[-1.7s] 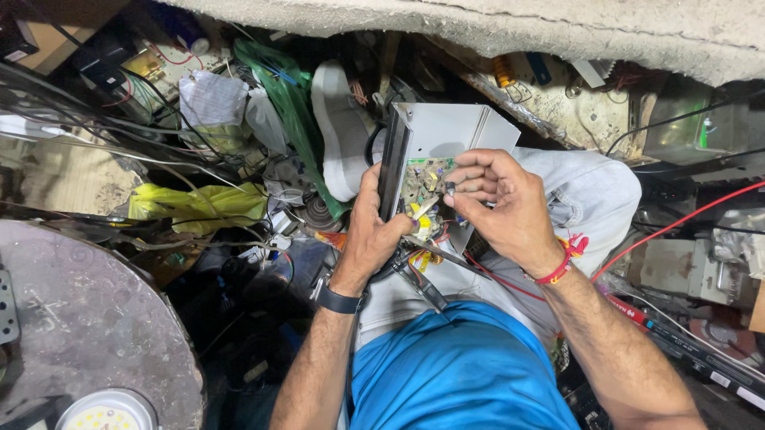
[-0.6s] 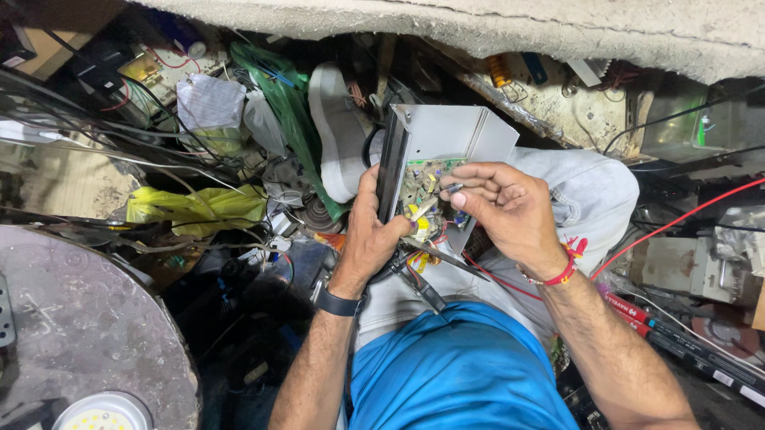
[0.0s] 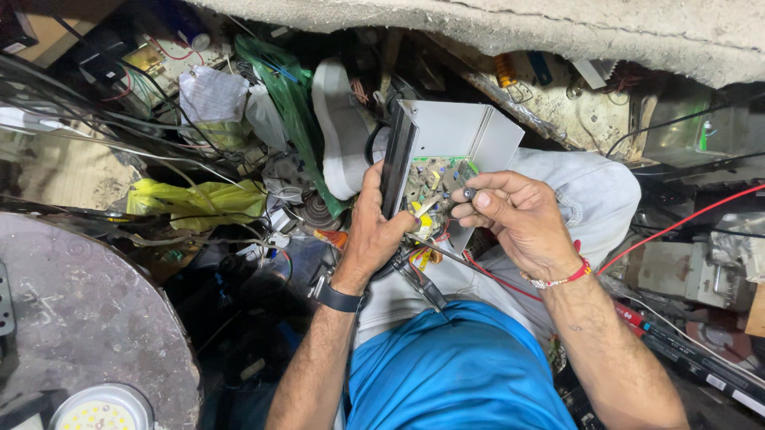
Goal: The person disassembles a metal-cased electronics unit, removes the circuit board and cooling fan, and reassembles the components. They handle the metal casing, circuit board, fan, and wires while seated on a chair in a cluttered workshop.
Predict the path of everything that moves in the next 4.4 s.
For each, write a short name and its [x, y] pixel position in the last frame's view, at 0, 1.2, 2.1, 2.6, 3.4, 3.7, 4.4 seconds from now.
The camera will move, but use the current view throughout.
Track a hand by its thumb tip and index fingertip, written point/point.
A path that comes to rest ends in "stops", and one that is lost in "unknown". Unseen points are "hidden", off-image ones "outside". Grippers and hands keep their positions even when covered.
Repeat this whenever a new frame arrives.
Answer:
small dark metal clip: [469, 193] [458, 197] [454, 196] [453, 155] hidden hidden hidden
right hand: [484, 195]/[472, 183] [472, 201]/[464, 188] [465, 207]/[463, 182] [459, 162]/[460, 148] [451, 156]/[462, 137] [452, 156]/[470, 139] [456, 162]/[468, 136]

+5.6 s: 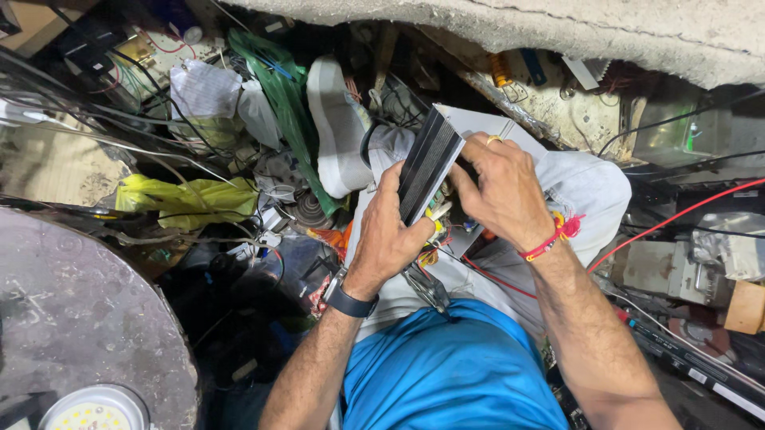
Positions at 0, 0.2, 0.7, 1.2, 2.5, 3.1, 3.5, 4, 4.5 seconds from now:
open metal-cased electronics unit with circuit board, wired fan and end panel: [447, 177] [446, 175] [453, 178] [455, 179] [472, 202] stops
left hand: [423, 218]/[407, 159] [425, 218]/[408, 157] [424, 215]/[407, 157] [422, 216]/[405, 158] [423, 232]/[427, 170] stops
right hand: [453, 169]/[452, 154] [450, 163]/[457, 151] [481, 161]/[466, 149] [497, 170]/[481, 154] [458, 151]/[452, 146] [453, 148]/[448, 143] stops

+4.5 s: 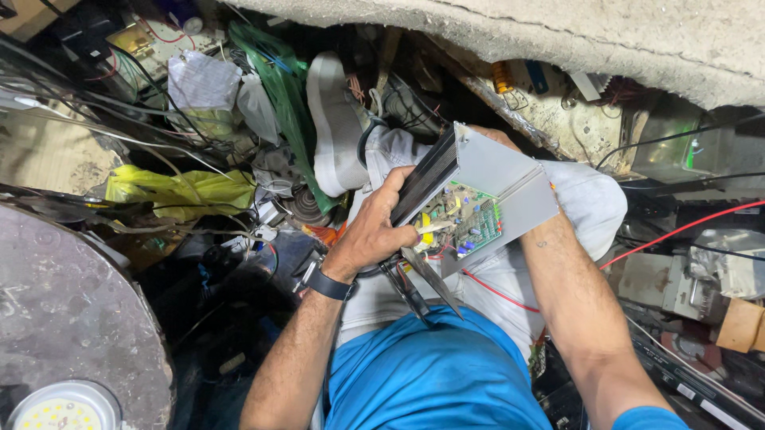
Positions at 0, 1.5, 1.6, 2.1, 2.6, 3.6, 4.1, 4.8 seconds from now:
open metal-cased electronics unit with circuit board, wired fan and end panel: [464, 203] [466, 194] [466, 191] [458, 191] [448, 191] [426, 209] [418, 209] [415, 204]
left hand: [413, 233]/[419, 173] [416, 226]/[422, 166] [415, 223]/[420, 166] [413, 220]/[419, 167] [414, 207]/[414, 174] [423, 259]/[393, 195] [409, 254]/[391, 198] [391, 239]/[380, 202]
right hand: [454, 145]/[447, 142] [583, 136]/[563, 137] [682, 142]/[671, 133] [692, 124]/[723, 92] [452, 228]/[456, 196] [453, 232]/[449, 214] [446, 302]/[456, 227] [446, 285]/[464, 244]

